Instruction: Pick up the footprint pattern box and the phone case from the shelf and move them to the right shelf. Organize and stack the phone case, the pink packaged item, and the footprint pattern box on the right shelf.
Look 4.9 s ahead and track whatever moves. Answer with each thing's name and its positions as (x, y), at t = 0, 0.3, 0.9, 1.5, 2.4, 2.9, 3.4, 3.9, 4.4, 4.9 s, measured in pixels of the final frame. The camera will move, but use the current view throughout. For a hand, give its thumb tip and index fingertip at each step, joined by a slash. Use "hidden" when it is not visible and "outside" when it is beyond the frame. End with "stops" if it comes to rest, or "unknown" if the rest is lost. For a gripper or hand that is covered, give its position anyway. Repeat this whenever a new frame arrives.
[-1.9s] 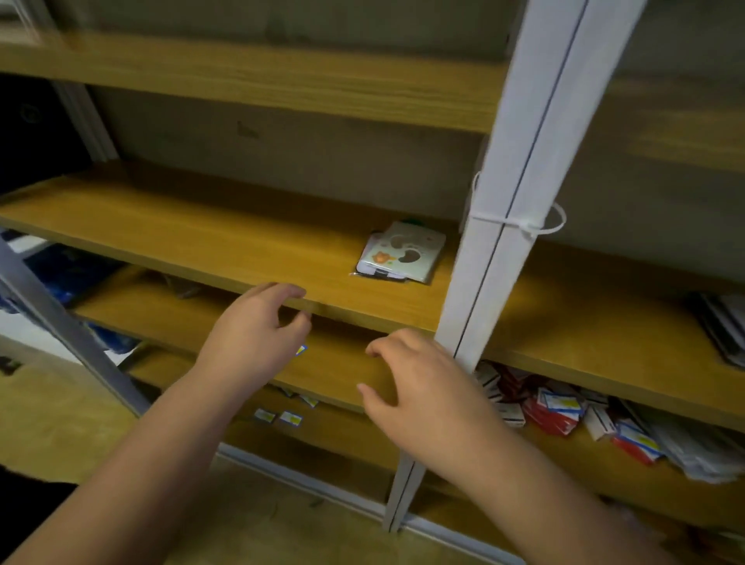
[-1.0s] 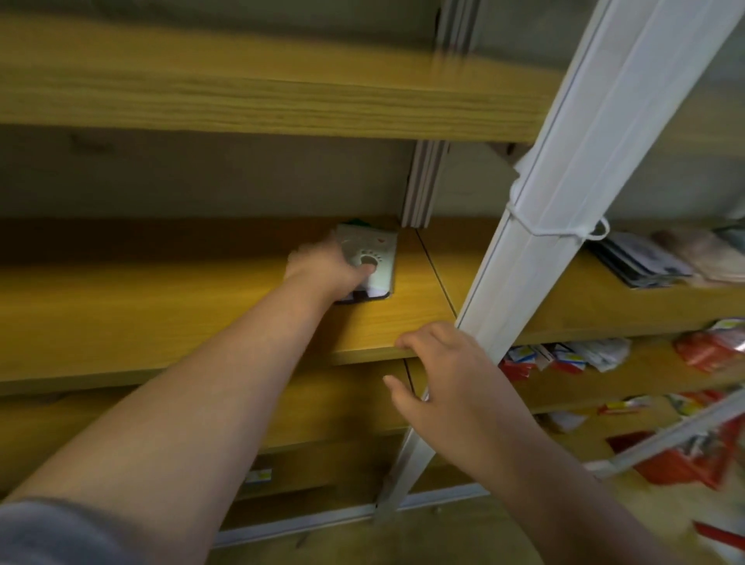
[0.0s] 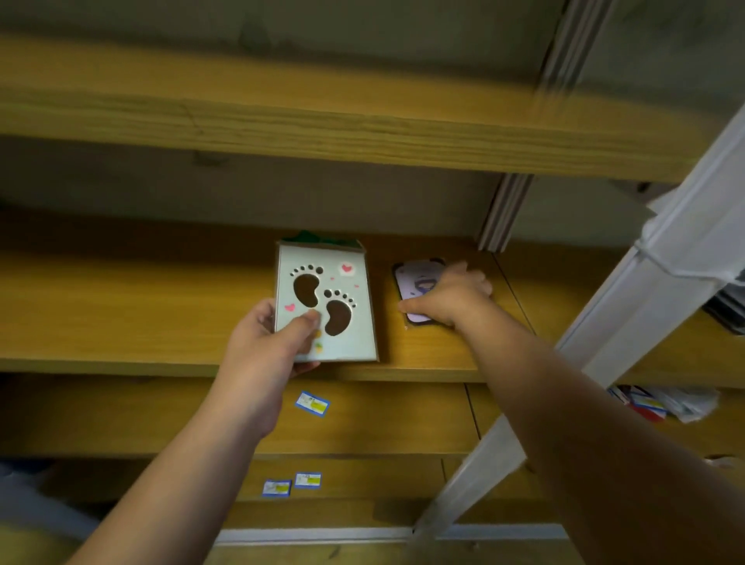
pale green footprint pattern box: (325, 301) (323, 309) (402, 345) outside outside outside outside outside outside outside
purple cartoon phone case: (423, 289) (422, 296) (546, 411) outside outside outside outside outside outside outside
stack of packaged phone cases: (729, 308) (729, 308) (729, 308) (729, 308) (729, 308) (729, 308) (729, 308) (729, 308) (729, 308) outside
left hand: (317, 314)/(307, 300) (316, 323)/(312, 309) (357, 341)/(366, 340) outside outside outside outside outside outside outside
right hand: (399, 304)/(463, 263) (418, 284)/(437, 280) (583, 390)/(573, 397) outside outside outside outside outside outside outside

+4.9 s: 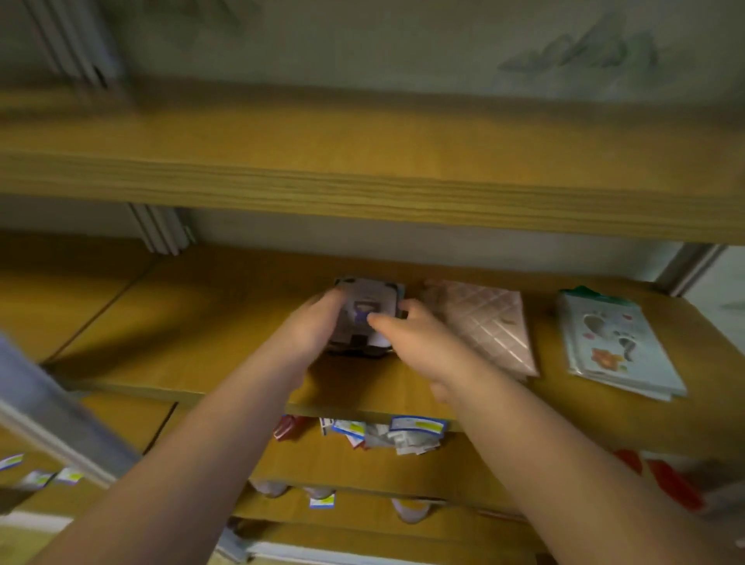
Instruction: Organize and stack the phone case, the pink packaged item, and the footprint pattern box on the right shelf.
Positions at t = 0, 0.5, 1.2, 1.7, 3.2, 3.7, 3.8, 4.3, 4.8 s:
purple cartoon phone case: (365, 311) (371, 308) (375, 307) (360, 297) (337, 299) stops
stack of packaged phone cases: (364, 324) (368, 311) (380, 299) (360, 304) (337, 317) stops
stack of pink quilted packages: (480, 326) (480, 326) (480, 326) (480, 326) (481, 337) (483, 307) (479, 306) (457, 314) (439, 316)
left hand: (346, 284)/(354, 297) (375, 290)/(363, 295) (377, 333)/(360, 285) (353, 307)/(343, 305) (488, 321)/(466, 317) (489, 342)/(454, 281) (484, 344)/(453, 292) (460, 317)/(439, 314) (552, 316)/(532, 295)
right hand: (376, 315)/(379, 315) (362, 326)/(387, 296) (362, 324)/(382, 289) (352, 287)/(365, 287) (512, 331)/(521, 319) (516, 340)/(530, 289) (516, 340)/(525, 295) (484, 323)/(484, 323) (564, 317)/(558, 304)

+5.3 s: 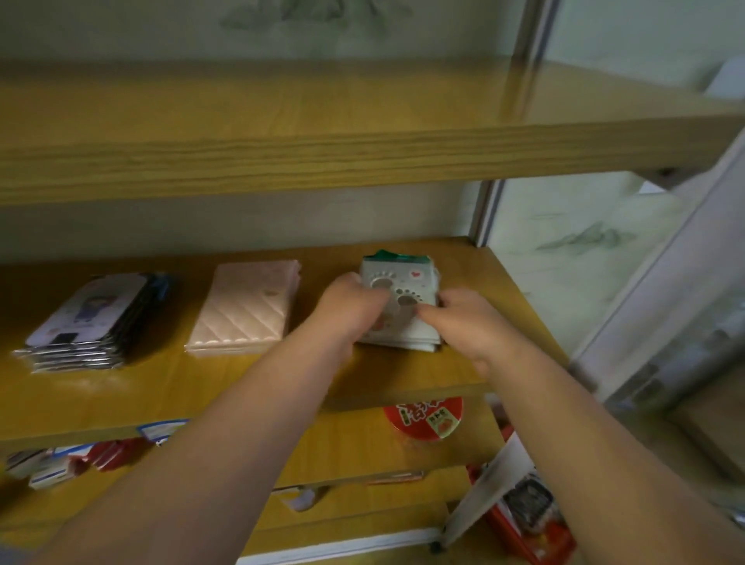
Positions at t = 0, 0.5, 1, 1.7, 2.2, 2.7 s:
pale green footprint pattern box: (399, 299) (404, 283) (407, 279) (416, 270) (416, 266) (425, 286)
stack of footprint pattern boxes: (399, 309) (406, 279) (408, 269) (416, 266) (416, 263) (426, 295)
left hand: (389, 292)/(382, 291) (388, 269)/(379, 250) (392, 298)/(383, 267) (406, 288)/(378, 260) (409, 283)/(369, 256) (419, 286)/(394, 294)
right hand: (416, 307)/(410, 309) (420, 275)/(421, 259) (416, 293)/(429, 254) (427, 278)/(441, 254) (430, 276)/(438, 262) (431, 295)/(442, 291)

